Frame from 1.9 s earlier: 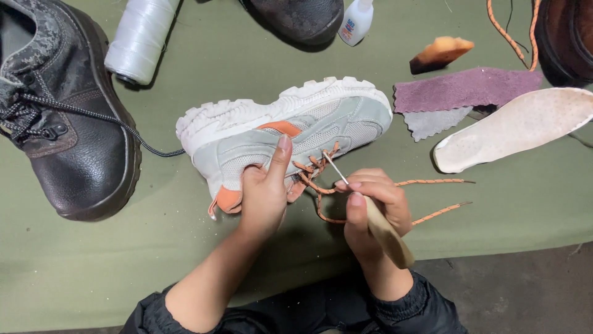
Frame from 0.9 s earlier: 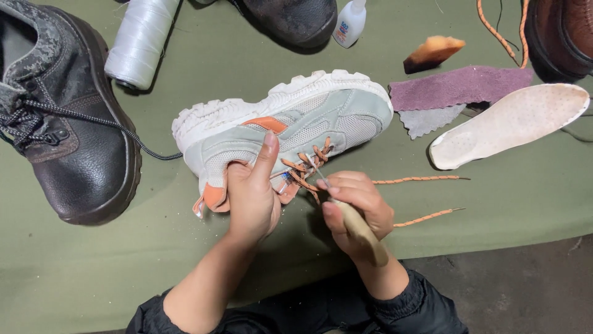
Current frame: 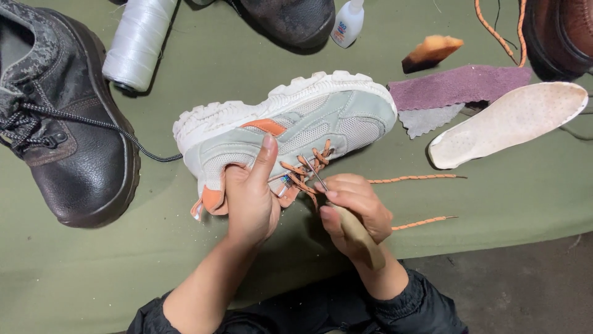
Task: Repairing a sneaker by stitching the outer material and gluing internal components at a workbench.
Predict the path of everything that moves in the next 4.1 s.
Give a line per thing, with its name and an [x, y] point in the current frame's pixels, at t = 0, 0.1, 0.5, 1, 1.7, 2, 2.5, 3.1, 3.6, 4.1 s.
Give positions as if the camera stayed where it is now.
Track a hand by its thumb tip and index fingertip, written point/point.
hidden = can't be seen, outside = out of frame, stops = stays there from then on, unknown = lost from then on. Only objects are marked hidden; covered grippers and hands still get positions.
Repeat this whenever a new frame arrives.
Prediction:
wooden-handled awl: [348, 221] [358, 218] [362, 216] [362, 220] [372, 212] [369, 214] [351, 224] [365, 218] [365, 218] [359, 221]
left hand: [277, 122]/[275, 135] [277, 122]/[276, 133] [276, 120]/[276, 135] [278, 122]/[281, 135] [276, 130]/[277, 143] [278, 125]/[278, 142] [277, 135]/[291, 160] [277, 129]/[299, 164] stops
right hand: [320, 201]/[323, 195] [332, 198]/[337, 190] [340, 198]/[344, 188] [339, 199]/[341, 191] [353, 191]/[354, 184] [348, 193]/[349, 187] [325, 202]/[329, 197] [346, 195]/[346, 189] [346, 194]/[344, 190] [334, 199]/[337, 194]

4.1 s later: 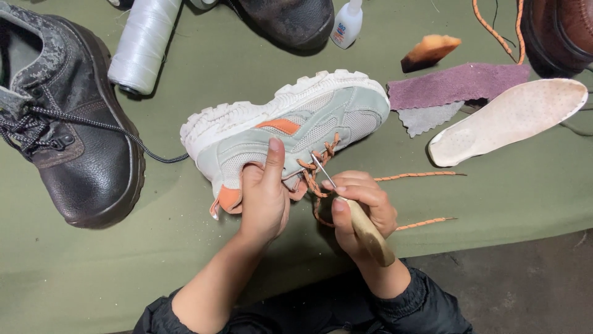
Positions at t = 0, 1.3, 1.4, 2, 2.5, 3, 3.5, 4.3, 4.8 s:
wooden-handled awl: [359, 218] [357, 218] [359, 218] [387, 205] [363, 228] [356, 228] [367, 220] [385, 212] [379, 210]
left hand: [275, 129]/[298, 159] [278, 131]/[296, 162] [279, 131]/[296, 162] [274, 135]/[294, 158] [257, 126]/[290, 133] [256, 119]/[290, 125] [251, 126]/[280, 118] [252, 126]/[284, 126] [256, 133]/[288, 134]
right hand: [334, 197]/[337, 192] [334, 200]/[333, 196] [334, 199]/[335, 193] [378, 184]/[375, 181] [340, 216]/[338, 207] [336, 213]/[333, 205] [350, 204]/[346, 198] [374, 184]/[368, 188] [367, 185]/[363, 185]

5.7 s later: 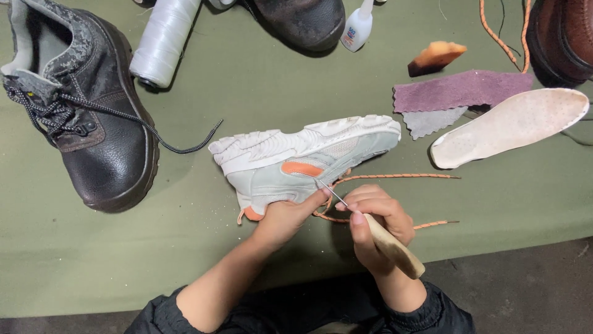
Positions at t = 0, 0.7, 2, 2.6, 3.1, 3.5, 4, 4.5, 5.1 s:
grey and orange sneaker: [301, 160] [302, 157] [279, 155] [274, 143] [340, 174] [220, 121] [255, 141] [30, 165] outside
wooden-handled awl: [378, 236] [353, 241] [471, 223] [459, 201] [426, 191] [411, 181] [372, 160] stops
orange shoelace: [335, 186] [342, 180] [319, 214] [336, 201] [253, 145] [197, 106] [199, 127] hidden hidden
left hand: [327, 182]/[321, 198] [331, 194]/[324, 208] [271, 152]/[278, 189] [279, 192]/[286, 161] [333, 197]/[296, 217] [286, 184]/[282, 194] [288, 183]/[281, 192] [121, 268]/[209, 194] outside/[136, 113]
right hand: [354, 211]/[351, 212] [332, 224]/[328, 221] [464, 193]/[470, 190] [469, 213]/[460, 163] [418, 190]/[425, 140] [390, 169]/[400, 139] [394, 170]/[399, 142] [231, 238]/[226, 156] [120, 321]/[82, 283]

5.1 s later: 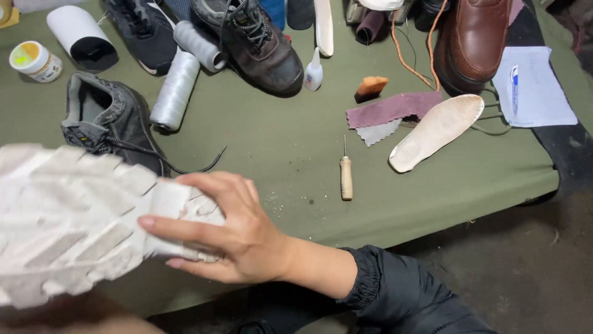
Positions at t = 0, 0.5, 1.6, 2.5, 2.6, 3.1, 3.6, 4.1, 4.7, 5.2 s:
grey and orange sneaker: [97, 223] [125, 177] [266, 145] [230, 165] [244, 167] [244, 167] [244, 167] [244, 167] [244, 167] [285, 177]
orange shoelace: hidden hidden [271, 153] [269, 151] [270, 152] [271, 157] [275, 183] [274, 200] [275, 190] [288, 179]
left hand: [120, 198]/[177, 128] [35, 211]/[73, 133] [271, 171]/[263, 153] [247, 137]/[255, 117] [239, 157]/[235, 148] [258, 177]/[251, 179] [264, 181]/[257, 179] [228, 183]/[248, 154] [160, 219]/[92, 193] [286, 168]/[278, 168]
right hand: [168, 259]/[151, 224] [210, 240]/[205, 200] [307, 189]/[302, 187] [299, 189]/[292, 142] [309, 177]/[309, 146] [267, 180]/[270, 180] [299, 170]/[295, 176] [307, 179]/[286, 178] [309, 177]/[294, 176] [377, 181]/[342, 189]

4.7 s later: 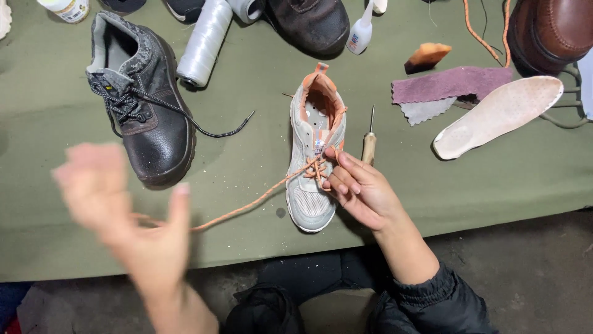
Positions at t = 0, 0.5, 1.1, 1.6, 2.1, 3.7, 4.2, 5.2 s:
orange shoelace: [306, 169] [322, 159] [331, 167] [318, 164] hidden [306, 174] [335, 172] [319, 174]
left hand: [182, 187]/[113, 153] [317, 143]/[309, 143] [327, 162]/[314, 163] [216, 159]/[221, 182] [299, 160]/[290, 162] [21, 226]/[18, 226] [333, 170]/[326, 167] [318, 190]/[301, 153]
right hand: [342, 156]/[325, 153] [427, 173]/[382, 176] [458, 244]/[440, 198] [368, 181]/[376, 181] unknown

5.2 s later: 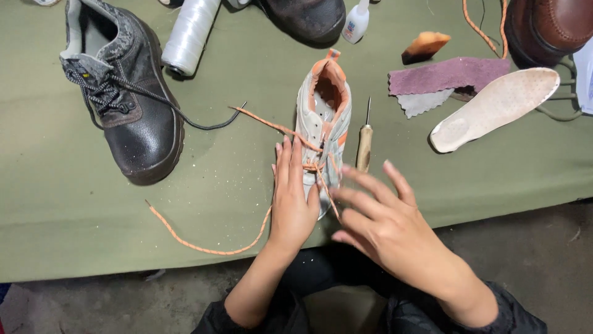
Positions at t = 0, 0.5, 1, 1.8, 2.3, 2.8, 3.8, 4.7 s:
grey and orange sneaker: [322, 137] [319, 141] [319, 142] [319, 142] [324, 141] [323, 138] [328, 147] [341, 147]
orange shoelace: [317, 167] [323, 162] [316, 160] [316, 153] [321, 143] [326, 133] [323, 184] [346, 172]
left hand: [314, 183]/[297, 145] [310, 179]/[294, 150] [244, 136]/[228, 110] [292, 126]/[295, 132] [322, 146]/[322, 137] [311, 132]/[307, 133] [297, 174]/[300, 175] [331, 202]/[324, 169]
right hand: [339, 228]/[354, 223] [521, 309]/[520, 271] [333, 165]/[331, 157] [404, 10]/[404, 11] unknown

